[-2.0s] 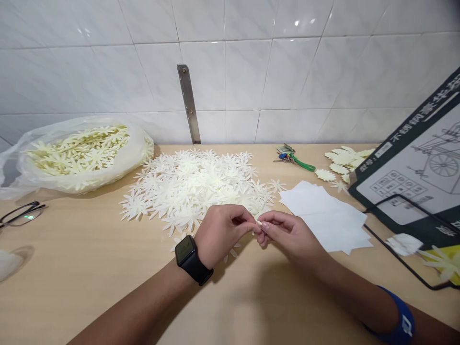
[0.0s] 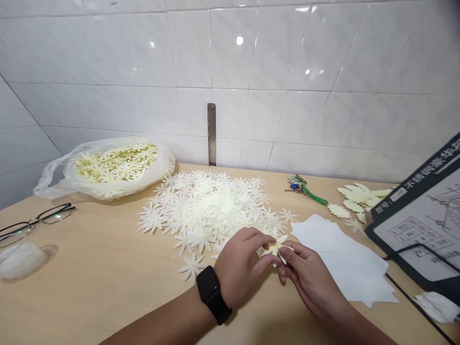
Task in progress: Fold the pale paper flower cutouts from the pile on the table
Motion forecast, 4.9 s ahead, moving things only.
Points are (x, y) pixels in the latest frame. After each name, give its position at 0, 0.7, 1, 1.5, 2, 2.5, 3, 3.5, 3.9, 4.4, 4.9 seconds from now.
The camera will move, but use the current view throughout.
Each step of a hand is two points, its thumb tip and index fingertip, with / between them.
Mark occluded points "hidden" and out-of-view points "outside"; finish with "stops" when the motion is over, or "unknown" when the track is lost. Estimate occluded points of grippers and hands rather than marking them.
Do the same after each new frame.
stack of pale paper flower cutouts: (275, 248) (270, 245) (270, 242) (273, 255) (273, 245) (271, 243) (271, 249) (267, 242) (271, 245) stops
thin pale paper flower cutout: hidden (251, 230) (214, 202) hidden hidden hidden hidden hidden hidden hidden hidden
left hand: (276, 255)/(279, 248) (252, 221)/(251, 228) (222, 203)/(222, 200) (272, 253)/(279, 254) (245, 217)/(241, 216) (264, 243)/(270, 242) (266, 247)/(269, 249) (245, 216)/(239, 219) (271, 249)/(270, 239) (266, 242)/(267, 245) (265, 242)/(274, 240)

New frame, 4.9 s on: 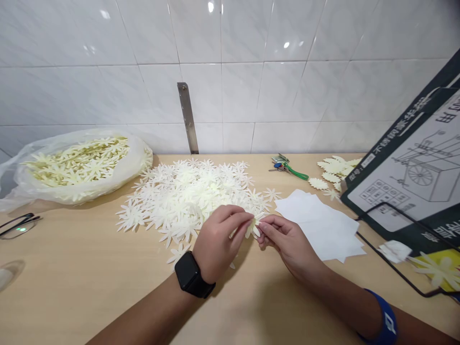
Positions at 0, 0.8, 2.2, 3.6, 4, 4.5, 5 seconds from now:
left hand: (247, 221)/(256, 219) (253, 223)/(256, 228) (253, 226)/(238, 228) (249, 218)/(243, 226) (251, 223)/(241, 214) (252, 223)/(243, 222) (218, 197)/(214, 176)
right hand: (261, 223)/(257, 231) (260, 227)/(258, 235) (261, 224)/(258, 232) (259, 228)/(257, 235) (256, 230)/(257, 240) (256, 228)/(254, 237) (259, 224)/(257, 230)

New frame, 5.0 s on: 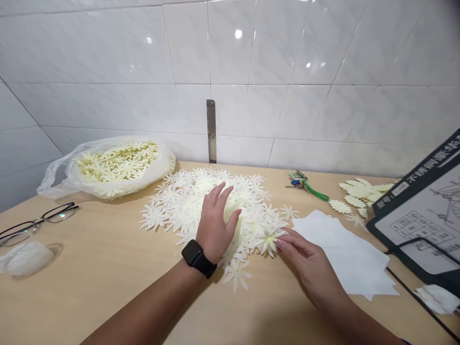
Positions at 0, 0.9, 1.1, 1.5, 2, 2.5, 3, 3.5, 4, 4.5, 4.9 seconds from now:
stack of pale paper flower cutouts: (270, 240) (271, 241) (276, 243) (272, 241) (277, 235) (277, 233) (278, 235) (275, 238) (271, 240) (276, 240) (287, 234)
thin pale paper flower cutout: hidden hidden hidden (261, 227) (245, 216) (245, 225) (239, 217) hidden hidden hidden hidden
left hand: (237, 209)/(235, 188) (262, 234)/(259, 231) (272, 244)/(275, 243) (260, 227)/(259, 230) (252, 215)/(246, 220) (259, 223)/(246, 231) (254, 225)/(245, 212) (271, 238)/(270, 224) (272, 238)/(263, 250) (272, 243)/(265, 246) (256, 222)/(249, 233)
right hand: (277, 242)/(273, 248) (276, 245)/(278, 256) (277, 246)/(280, 256) (278, 244)/(275, 252) (280, 238)/(278, 244) (283, 237)/(280, 243) (282, 239)/(280, 246) (281, 241)/(280, 252) (279, 244)/(275, 248) (283, 240)/(279, 248) (291, 234)/(291, 246)

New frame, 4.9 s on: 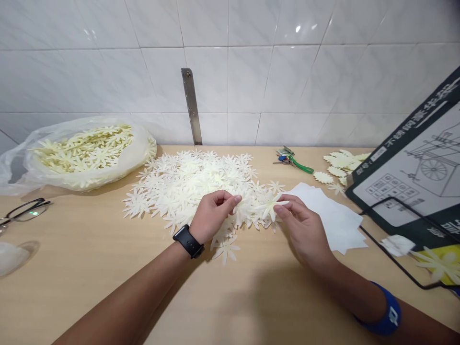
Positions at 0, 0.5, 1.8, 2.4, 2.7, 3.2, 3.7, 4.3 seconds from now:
stack of pale paper flower cutouts: (272, 206) (261, 216) (262, 214) (261, 214) (265, 216) (274, 220) hidden hidden
left hand: (241, 197)/(235, 208) (264, 220)/(266, 230) (262, 215)/(263, 222) (262, 215)/(245, 219) (260, 212)/(251, 218) (248, 205)/(250, 203) (241, 202)/(231, 180) (212, 161)/(215, 155)
right hand: (276, 205)/(275, 216) (267, 216)/(267, 226) (267, 214)/(264, 223) (264, 219)/(262, 214) (268, 212)/(269, 222) (268, 210)/(272, 227) (268, 205)/(266, 183) (258, 214)/(252, 201)

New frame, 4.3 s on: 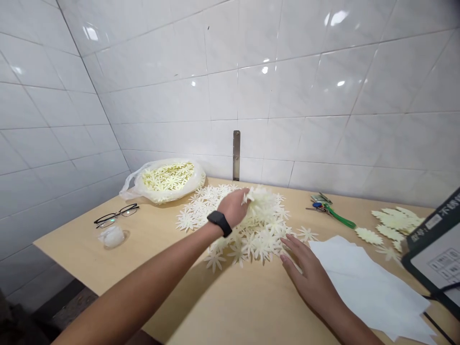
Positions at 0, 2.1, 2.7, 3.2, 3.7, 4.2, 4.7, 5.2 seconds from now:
stack of pale paper flower cutouts: hidden hidden (284, 263) (284, 264) (283, 268) (283, 264) (283, 260) (274, 255)
left hand: (248, 198)/(251, 194) (208, 194)/(211, 193) (279, 257)/(290, 255) (277, 259)/(282, 262) (276, 267)/(292, 263) (275, 260)/(286, 251) (276, 253)/(275, 243) (270, 246)/(277, 248)
right hand: (283, 255)/(280, 241) (291, 259)/(286, 251) (281, 262)/(284, 281) (280, 264)/(280, 280) (281, 269)/(283, 285) (282, 268)/(283, 284) (279, 261)/(281, 281) (289, 253)/(282, 259)

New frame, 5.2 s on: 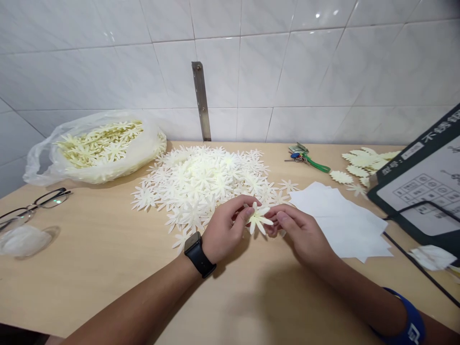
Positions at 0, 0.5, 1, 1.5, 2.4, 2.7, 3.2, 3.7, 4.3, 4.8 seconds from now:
stack of pale paper flower cutouts: (257, 218) (258, 215) (259, 213) (266, 222) (261, 222) (262, 218) (262, 212) (267, 205) (262, 205) (261, 220)
thin pale paper flower cutout: hidden hidden hidden hidden hidden hidden (247, 203) (219, 185) hidden hidden
left hand: (251, 209)/(260, 208) (258, 214)/(259, 204) (253, 211)/(254, 211) (269, 224)/(268, 226) (262, 215)/(263, 226) (260, 212)/(262, 215) (247, 199)/(248, 206) (220, 181)/(215, 176) (249, 205)/(254, 205) (266, 217)/(262, 223)
right hand: (274, 212)/(265, 219) (270, 215)/(264, 223) (266, 220)/(265, 225) (268, 223)/(266, 231) (267, 223)/(268, 230) (270, 220)/(268, 225) (269, 218)/(271, 221) (274, 209)/(274, 219) (272, 212)/(270, 220) (267, 220)/(265, 230)

